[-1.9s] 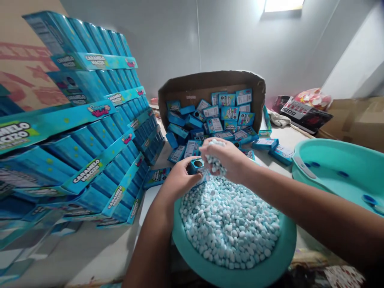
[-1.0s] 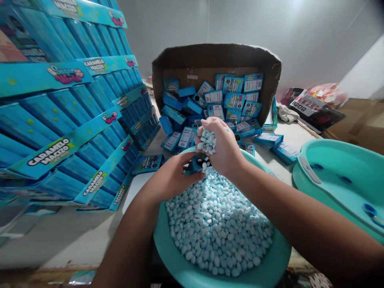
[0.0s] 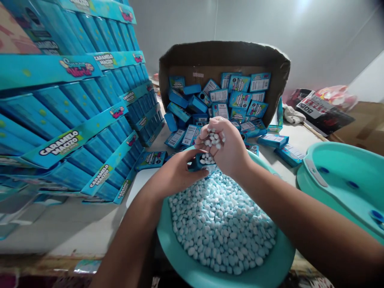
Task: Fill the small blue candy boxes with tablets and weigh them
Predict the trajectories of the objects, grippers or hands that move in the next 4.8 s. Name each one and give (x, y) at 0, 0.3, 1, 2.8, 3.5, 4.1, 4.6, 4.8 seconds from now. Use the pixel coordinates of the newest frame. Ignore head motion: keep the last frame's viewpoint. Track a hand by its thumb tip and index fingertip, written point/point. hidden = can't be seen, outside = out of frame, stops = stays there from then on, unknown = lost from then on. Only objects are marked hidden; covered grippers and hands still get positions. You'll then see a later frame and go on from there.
small blue candy box: (201, 164) (200, 163) (200, 162) (202, 164) (199, 163) (199, 161) (193, 155) (193, 154)
handful of blue and white tablets: (213, 142) (206, 147) hidden hidden hidden hidden hidden hidden
left hand: (210, 171)/(210, 154) (208, 170)/(210, 153) (204, 170)/(210, 158) (205, 180)/(207, 155) (204, 168)/(207, 151) (205, 164)/(203, 148) (196, 153)/(187, 148) (195, 154)/(185, 144)
right hand: (210, 120)/(211, 129) (202, 122)/(207, 135) (202, 122)/(205, 137) (188, 146)/(193, 155) (197, 153)/(198, 154) (201, 145)/(197, 138) (208, 168)/(210, 162) (205, 179)/(209, 164)

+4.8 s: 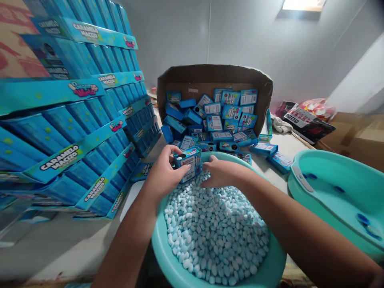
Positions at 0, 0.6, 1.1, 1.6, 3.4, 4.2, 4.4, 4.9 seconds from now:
small blue candy box: (188, 165) (189, 166) (189, 167) (189, 166) (190, 167) (190, 162) (200, 177) (205, 183)
handful of blue and white tablets: hidden hidden hidden hidden hidden (207, 178) (210, 161) (202, 155)
left hand: (190, 165)/(181, 155) (191, 167)/(181, 160) (192, 167)/(183, 150) (193, 167)/(186, 148) (193, 169)/(189, 151) (194, 169)/(189, 150) (202, 174)/(201, 158) (207, 185)/(208, 168)
right hand: (200, 189)/(205, 174) (195, 197)/(205, 188) (202, 219)/(203, 190) (205, 227)/(203, 198) (175, 194)/(190, 204) (189, 171)/(194, 179) (195, 145)/(198, 154) (196, 135)/(198, 146)

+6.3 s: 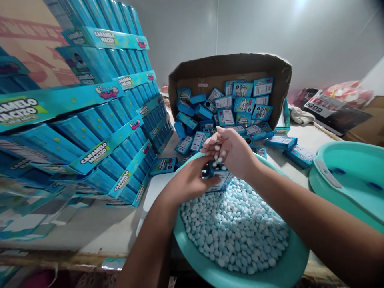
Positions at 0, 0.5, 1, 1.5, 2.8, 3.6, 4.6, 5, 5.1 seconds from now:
small blue candy box: (217, 177) (218, 174) (216, 175) (215, 175) (216, 176) (200, 151) (161, 185) stops
left hand: (221, 178)/(222, 161) (219, 177)/(218, 160) (217, 175)/(219, 160) (218, 177)/(221, 162) (217, 178)/(221, 160) (201, 153)/(190, 130) (123, 197)/(112, 197) (74, 223)/(59, 230) (74, 222)/(60, 229)
right hand: (213, 128)/(213, 143) (215, 132)/(217, 145) (228, 161)/(236, 167) (225, 162)/(226, 170) (227, 159)/(228, 167) (219, 126)/(214, 143) (218, 216)/(204, 188) (216, 195)/(214, 192) (216, 193)/(215, 193)

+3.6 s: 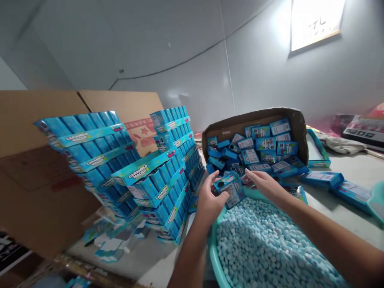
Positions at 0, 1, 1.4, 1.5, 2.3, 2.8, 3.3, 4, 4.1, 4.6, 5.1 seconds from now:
small blue candy box: (230, 190) (201, 221) stops
left hand: (230, 192)/(220, 172) (177, 227)/(170, 226) (148, 245)/(141, 248) (148, 244)/(141, 248) (162, 240)/(158, 244) (167, 234)/(166, 237) (169, 232)/(169, 235) (153, 241)/(149, 240) (148, 245)/(143, 245) (147, 246)/(143, 247) (155, 243)/(153, 244)
right hand: (242, 169)/(241, 182) (256, 260)/(238, 227) (252, 237)/(249, 234) (251, 235)/(251, 235) (243, 220)/(246, 221) (213, 206)/(216, 204) (196, 216)/(195, 220) (224, 211)/(217, 214) (233, 224)/(229, 221) (245, 237)/(242, 236) (242, 229)/(237, 229)

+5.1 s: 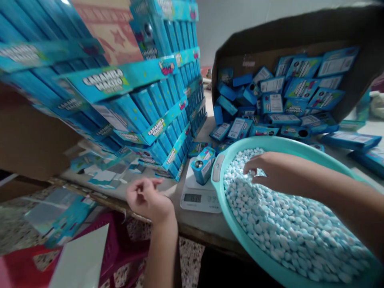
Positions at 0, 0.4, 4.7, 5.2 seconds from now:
small blue candy box: (199, 149) (199, 149) (199, 149) (202, 141)
left hand: (151, 181)/(148, 181) (204, 175)/(195, 156) (117, 40)/(115, 54) (211, 145)/(213, 138)
right hand: (253, 178)/(245, 178) (258, 180)/(245, 171) (259, 177)/(246, 166) (259, 193)/(247, 171)

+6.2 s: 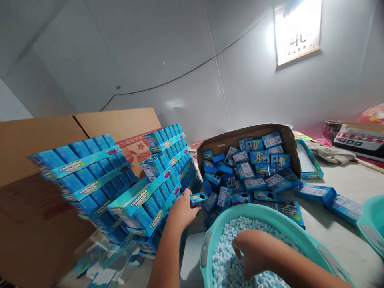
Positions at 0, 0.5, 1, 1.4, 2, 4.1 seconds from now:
small blue candy box: (199, 198) (215, 218) (215, 217) (213, 216) (216, 219) (213, 224)
left hand: (200, 208)/(194, 198) (220, 216)/(212, 210) (219, 213)/(213, 210) (217, 214)/(211, 210) (220, 216)/(214, 212) (218, 218)/(213, 215)
right hand: (253, 286)/(239, 262) outside/(216, 255) outside/(215, 258) outside/(210, 255) (232, 282)/(226, 269) outside/(227, 283)

